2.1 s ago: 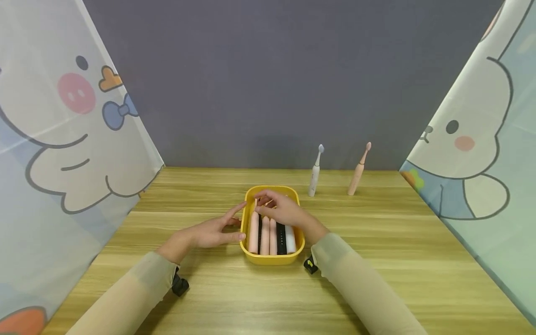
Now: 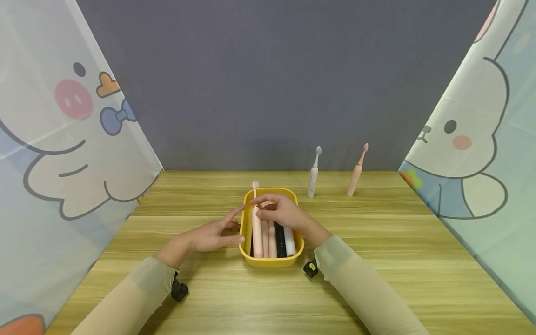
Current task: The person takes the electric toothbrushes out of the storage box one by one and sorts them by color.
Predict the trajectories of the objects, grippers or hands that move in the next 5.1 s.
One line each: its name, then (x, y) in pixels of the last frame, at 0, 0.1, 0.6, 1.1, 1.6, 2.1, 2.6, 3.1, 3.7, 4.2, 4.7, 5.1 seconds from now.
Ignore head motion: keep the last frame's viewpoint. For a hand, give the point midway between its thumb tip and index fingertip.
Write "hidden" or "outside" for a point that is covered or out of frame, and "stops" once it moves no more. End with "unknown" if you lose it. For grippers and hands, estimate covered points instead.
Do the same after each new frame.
pink electric toothbrush: (256, 221) (256, 222) (257, 219) (258, 218) (257, 219) (273, 204) (296, 190) (327, 185) (360, 186) (373, 180) (370, 179) (369, 176)
right hand: (251, 211) (252, 210) (256, 207) (254, 220) (254, 220) (271, 205) (294, 191) (327, 186) (363, 185) (379, 179) (375, 178) (374, 174)

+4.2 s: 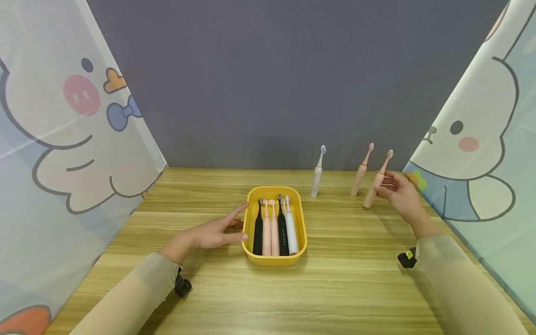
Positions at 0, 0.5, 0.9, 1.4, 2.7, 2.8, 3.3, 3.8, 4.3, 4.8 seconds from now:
right hand: (383, 180) (379, 178) (379, 175) (376, 173) (374, 175) (374, 175) (380, 177) (385, 181) (373, 189) (336, 195)

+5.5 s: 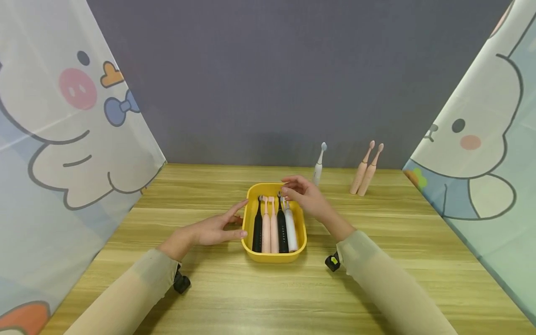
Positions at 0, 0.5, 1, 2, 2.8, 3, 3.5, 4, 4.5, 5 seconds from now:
right hand: (282, 186) (269, 191) (265, 201) (259, 221) (259, 219) (258, 217) (259, 211) (262, 212) (262, 218) (261, 224)

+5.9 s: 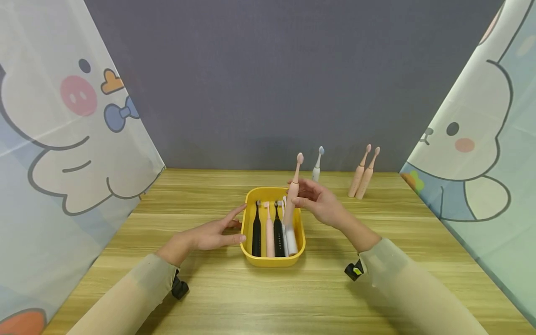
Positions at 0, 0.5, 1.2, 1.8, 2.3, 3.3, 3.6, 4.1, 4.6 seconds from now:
pink electric toothbrush: (292, 194) (318, 183) (353, 185) (379, 186) (386, 181) (379, 177) stops
right hand: (290, 193) (317, 182) (353, 184) (382, 184) (389, 179) (383, 175) stops

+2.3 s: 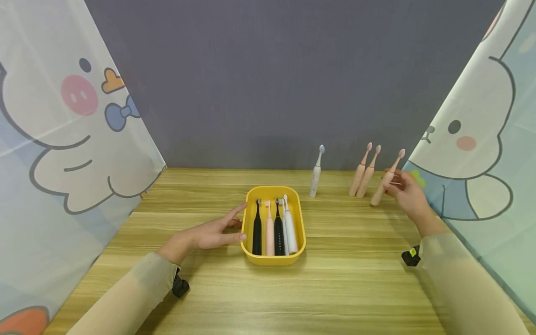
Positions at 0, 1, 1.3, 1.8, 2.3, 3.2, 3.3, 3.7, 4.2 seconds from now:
pink electric toothbrush: (387, 180) (380, 175) stops
right hand: (390, 178) (384, 174) (385, 174) (383, 175) (382, 176) (390, 180) (385, 181) (360, 188) (333, 195)

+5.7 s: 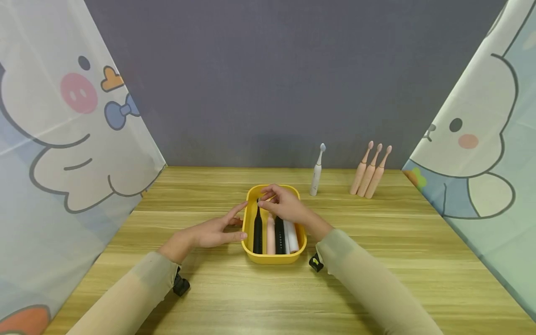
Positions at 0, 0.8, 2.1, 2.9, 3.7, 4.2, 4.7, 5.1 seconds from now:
right hand: (258, 201) (251, 216) (249, 217) (248, 208) (251, 210) (254, 216) stops

